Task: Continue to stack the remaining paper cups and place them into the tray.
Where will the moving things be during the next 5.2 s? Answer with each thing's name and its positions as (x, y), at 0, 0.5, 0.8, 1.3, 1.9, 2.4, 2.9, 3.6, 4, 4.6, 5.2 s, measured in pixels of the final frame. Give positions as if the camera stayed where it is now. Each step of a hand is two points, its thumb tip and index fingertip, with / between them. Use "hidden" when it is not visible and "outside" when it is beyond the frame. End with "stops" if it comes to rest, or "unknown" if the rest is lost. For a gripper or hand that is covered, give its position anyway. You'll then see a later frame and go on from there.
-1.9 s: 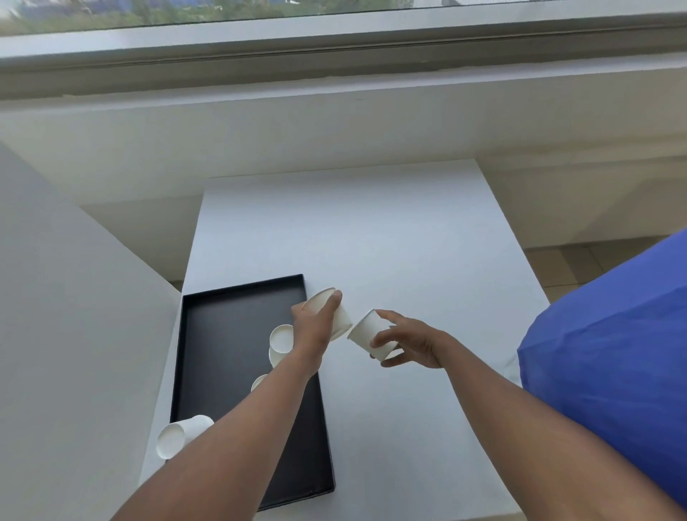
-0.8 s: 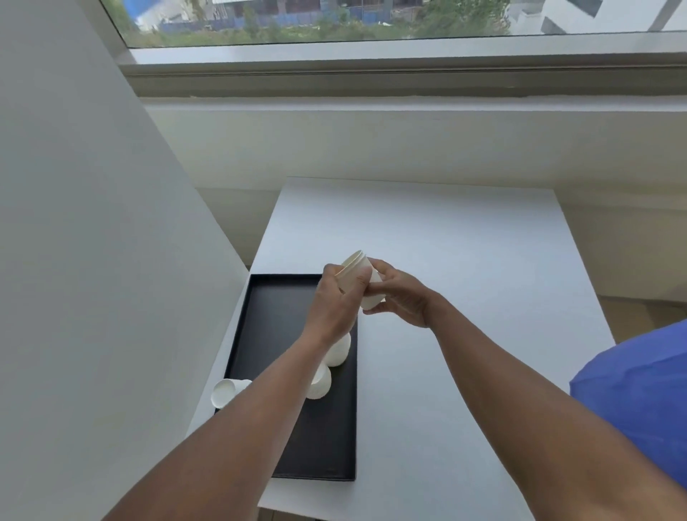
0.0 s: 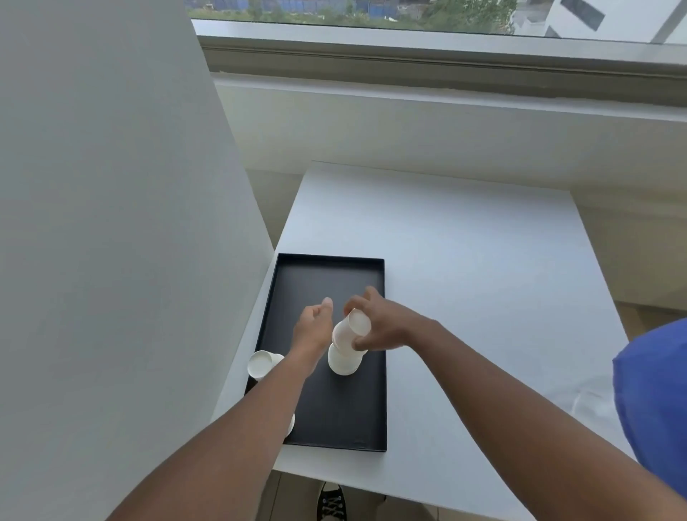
white paper cup: (352, 329) (346, 345) (343, 348) (341, 345) (326, 323) (287, 312) (256, 333) (261, 348) (265, 345) (262, 343) hidden
short stack of white paper cups: (343, 361) (343, 361) (343, 361) (337, 356) (321, 337) (282, 329) (254, 348) (262, 358) (265, 354) (266, 350) hidden
left hand: (328, 297)/(332, 315) (331, 320)/(338, 336) (328, 327)/(338, 340) (324, 330)/(331, 346) (314, 316)/(325, 333) (271, 288)/(282, 318) (240, 309)/(254, 336) (254, 326)/(267, 345) (259, 335)/(267, 344) (252, 337)/(248, 334) (272, 289)/(265, 278)
right hand: (356, 343)/(347, 312) (348, 355)/(338, 325) (346, 357)/(334, 329) (343, 354)/(340, 329) (319, 335)/(325, 306) (275, 326)/(290, 295) (246, 349)/(254, 320) (254, 359)/(256, 326) (258, 359)/(260, 330) (272, 354)/(273, 313) (318, 301)/(322, 283)

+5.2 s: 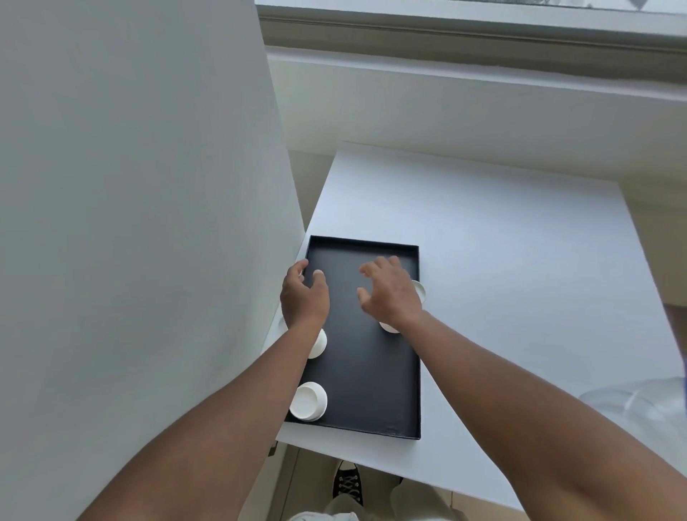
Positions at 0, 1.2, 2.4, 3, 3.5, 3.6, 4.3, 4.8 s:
tall stack of white paper cups: (406, 306) (407, 306) (388, 309) (367, 321) (347, 341) (339, 347) (297, 384) (301, 393)
left hand: (313, 271)/(305, 260) (390, 304)/(385, 309) (396, 272)/(383, 312) (364, 290)/(369, 327) (340, 316)/(346, 356) (330, 323)/(342, 365) (284, 366)/(301, 397) (295, 377)/(306, 400)
right hand: (359, 286)/(363, 267) (414, 288)/(429, 277) (381, 301)/(392, 283) (362, 326)/(370, 295) (344, 362)/(346, 314) (336, 373)/(337, 320) (292, 419)/(289, 365) (297, 423)/(294, 377)

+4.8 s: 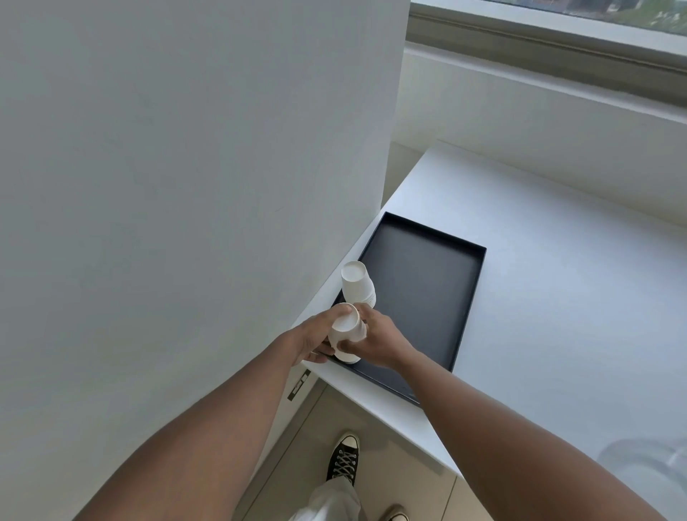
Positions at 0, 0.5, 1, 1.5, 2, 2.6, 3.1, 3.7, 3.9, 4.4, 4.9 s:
tall stack of white paper cups: (346, 331) (339, 329) (334, 329) stops
stack of white paper cups: (357, 285) (357, 285) (357, 285) (357, 285) (359, 287) (360, 288) (353, 295) (350, 304) stops
left hand: (349, 306)/(351, 333) (345, 309)/(344, 327) (341, 309)/(340, 327) (338, 275)/(331, 288) (347, 266)/(343, 260) (352, 264)/(354, 264) (350, 263)/(342, 281) (341, 274)/(331, 289) (340, 271)/(332, 287) (392, 258)/(398, 257) (458, 304)/(453, 281)
right hand: (340, 345)/(346, 311) (332, 339)/(338, 315) (326, 340)/(333, 315) (357, 346)/(360, 311) (372, 308)/(385, 271) (373, 305)/(380, 274) (373, 309)/(378, 284) (367, 313)/(372, 290) (372, 312)/(376, 290) (418, 311)/(427, 290) (481, 335)/(502, 317)

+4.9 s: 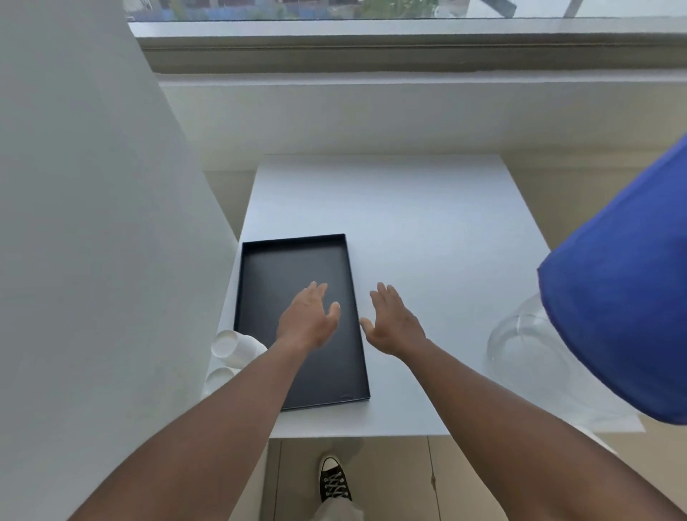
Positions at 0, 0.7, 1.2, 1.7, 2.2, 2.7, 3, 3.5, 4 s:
white paper cup: hidden (625, 477) (625, 477) (625, 477) (629, 470) (649, 491) (652, 489) (534, 434) (383, 363)
left hand: (333, 301)/(322, 282) (397, 352)/(387, 328) (480, 399)/(468, 381) (561, 450)/(543, 424) (566, 465)/(579, 458) (607, 449)/(609, 462) (608, 431)/(605, 463) (520, 391)/(513, 401) (375, 328)/(378, 346)
right hand: (365, 315)/(374, 290) (425, 370)/(429, 344) (506, 414)/(505, 401) (583, 457)/(577, 444) (593, 478)/(594, 445) (610, 486)/(608, 447) (593, 482)/(604, 434) (490, 420)/(503, 387) (364, 362)/(373, 321)

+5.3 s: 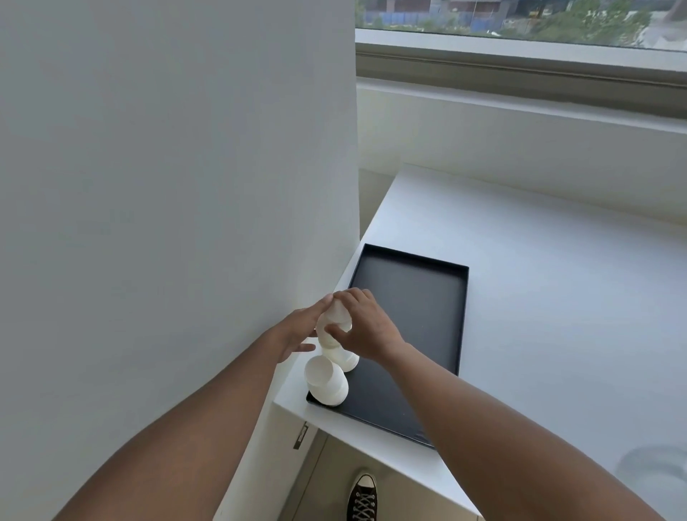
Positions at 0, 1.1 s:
left hand: (332, 294)/(340, 315) (322, 333)/(320, 316)
right hand: (328, 324)/(333, 294) (351, 347)/(333, 329)

